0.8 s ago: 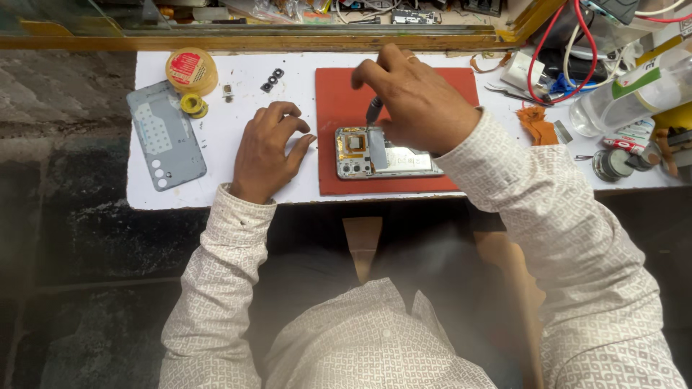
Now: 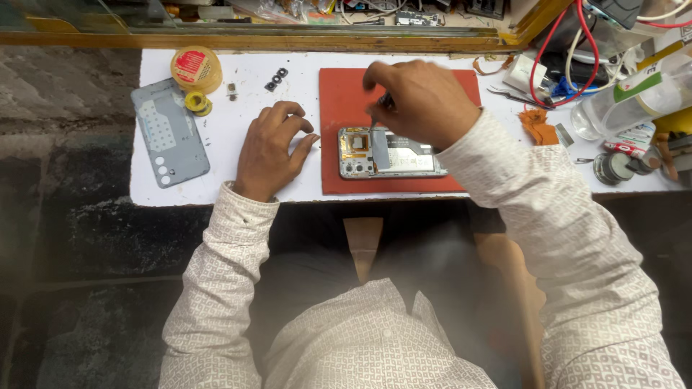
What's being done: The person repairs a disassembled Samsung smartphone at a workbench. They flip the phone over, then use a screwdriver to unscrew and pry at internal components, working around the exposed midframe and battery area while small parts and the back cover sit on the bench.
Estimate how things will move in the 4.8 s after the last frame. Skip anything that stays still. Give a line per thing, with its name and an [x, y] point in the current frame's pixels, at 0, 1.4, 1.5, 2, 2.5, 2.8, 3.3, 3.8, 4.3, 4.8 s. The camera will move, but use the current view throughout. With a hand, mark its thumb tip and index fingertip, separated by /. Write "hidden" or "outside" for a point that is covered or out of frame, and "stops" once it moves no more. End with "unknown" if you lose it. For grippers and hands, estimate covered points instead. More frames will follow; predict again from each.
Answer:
small dark grey precision screwdriver: [382, 105] [350, 122] [359, 123] [373, 151] [366, 154] [350, 156] [350, 156] [349, 157] [349, 158] [354, 152]
left hand: [317, 136]/[308, 131] [318, 134]/[309, 132] [310, 124]/[301, 125] [287, 113]/[278, 116] [287, 114]/[278, 116] [287, 113]/[278, 114] [276, 110]/[275, 105] [266, 102]/[266, 98] stops
right hand: [368, 117]/[368, 88] [345, 131]/[348, 116] [353, 133]/[358, 115] [370, 159]/[371, 140] [365, 162]/[362, 146] [338, 164]/[348, 148] [332, 159]/[343, 142] [348, 170]/[336, 141] [346, 159]/[335, 143] [347, 160]/[343, 146]

